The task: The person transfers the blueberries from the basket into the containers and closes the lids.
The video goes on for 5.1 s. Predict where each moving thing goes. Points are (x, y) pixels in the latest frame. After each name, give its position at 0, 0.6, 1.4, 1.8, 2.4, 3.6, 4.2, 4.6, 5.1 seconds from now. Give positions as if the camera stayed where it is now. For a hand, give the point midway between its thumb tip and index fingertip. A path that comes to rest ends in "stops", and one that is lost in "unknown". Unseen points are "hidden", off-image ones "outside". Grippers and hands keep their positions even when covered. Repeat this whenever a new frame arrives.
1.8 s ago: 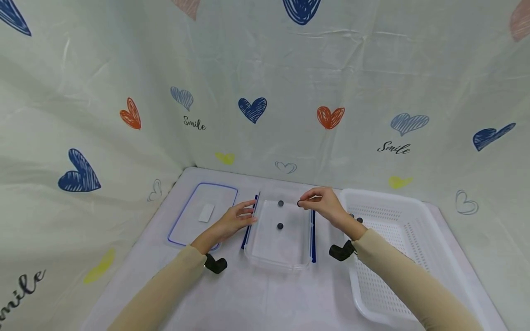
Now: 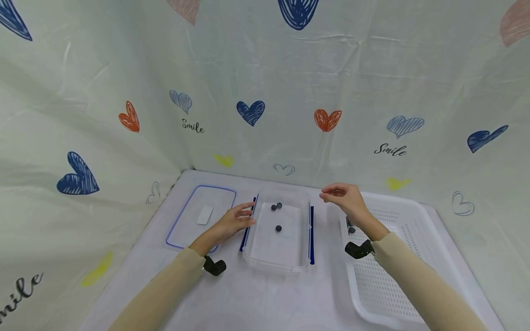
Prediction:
right hand: (320, 195) (338, 197) (351, 209) (355, 216) (356, 222) (353, 231) stops

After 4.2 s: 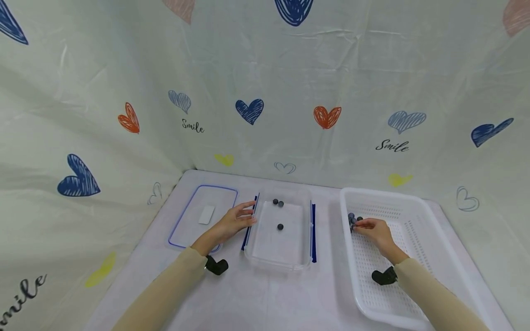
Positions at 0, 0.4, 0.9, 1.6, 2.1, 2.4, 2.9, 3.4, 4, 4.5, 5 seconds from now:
blueberry: (354, 227) (353, 226) (356, 223) (364, 218) (367, 213) (368, 207) (358, 202) (346, 198) (329, 194) (312, 198) (304, 201)
right hand: (355, 230) (355, 230) (357, 227) (365, 220) (369, 214) (369, 208) (360, 203) (348, 199) (329, 194) (312, 199) (305, 201)

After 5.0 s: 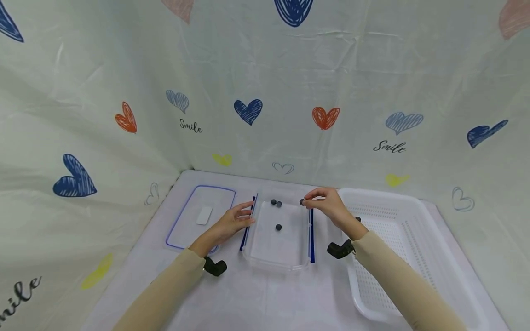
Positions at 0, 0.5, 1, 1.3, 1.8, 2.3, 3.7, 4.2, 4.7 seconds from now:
blueberry: (302, 201) (287, 235) stops
right hand: (303, 202) (305, 198) (325, 193) (337, 193) (350, 203) (351, 213) (348, 231) stops

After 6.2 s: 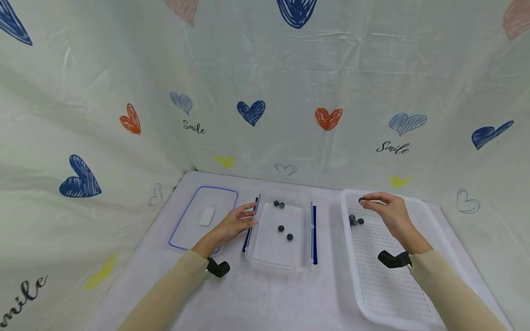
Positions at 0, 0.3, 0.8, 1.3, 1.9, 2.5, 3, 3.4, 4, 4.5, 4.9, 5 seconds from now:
blueberry: (361, 200) (353, 196) (327, 192) (304, 200) (281, 209) stops
right hand: (362, 201) (354, 197) (327, 193) (306, 197) (321, 189) (349, 191) (362, 201) (363, 209) (363, 214) (362, 221) stops

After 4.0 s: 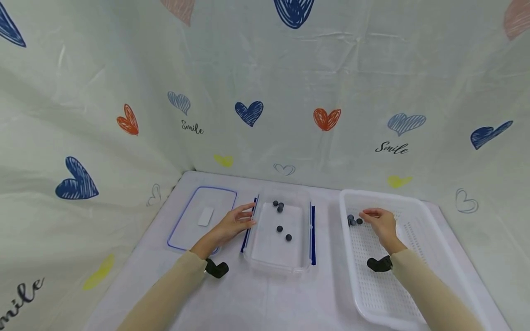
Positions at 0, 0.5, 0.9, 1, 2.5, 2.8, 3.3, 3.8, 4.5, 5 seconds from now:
blueberry: (359, 221) (360, 220) (359, 220) (359, 221) (368, 212) (371, 209) (370, 201) (360, 196) (341, 191) (326, 189)
right hand: (362, 215) (360, 221) (359, 222) (360, 222) (370, 212) (373, 209) (372, 201) (361, 196) (341, 191) (326, 189)

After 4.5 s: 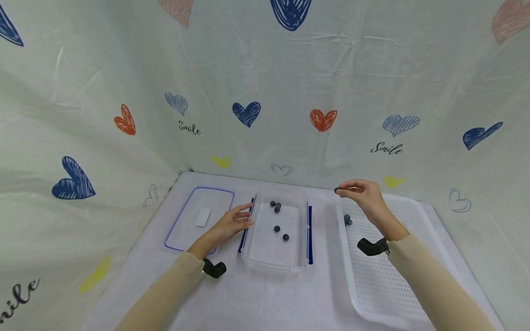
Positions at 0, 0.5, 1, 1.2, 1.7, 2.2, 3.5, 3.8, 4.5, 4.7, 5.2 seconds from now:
blueberry: (337, 190) (323, 189) (307, 193) (301, 196) (296, 202) (283, 231) stops
right hand: (337, 190) (322, 189) (306, 193) (300, 197) (296, 202) (302, 199) (339, 195) (345, 199) (353, 211) (353, 214) (350, 222)

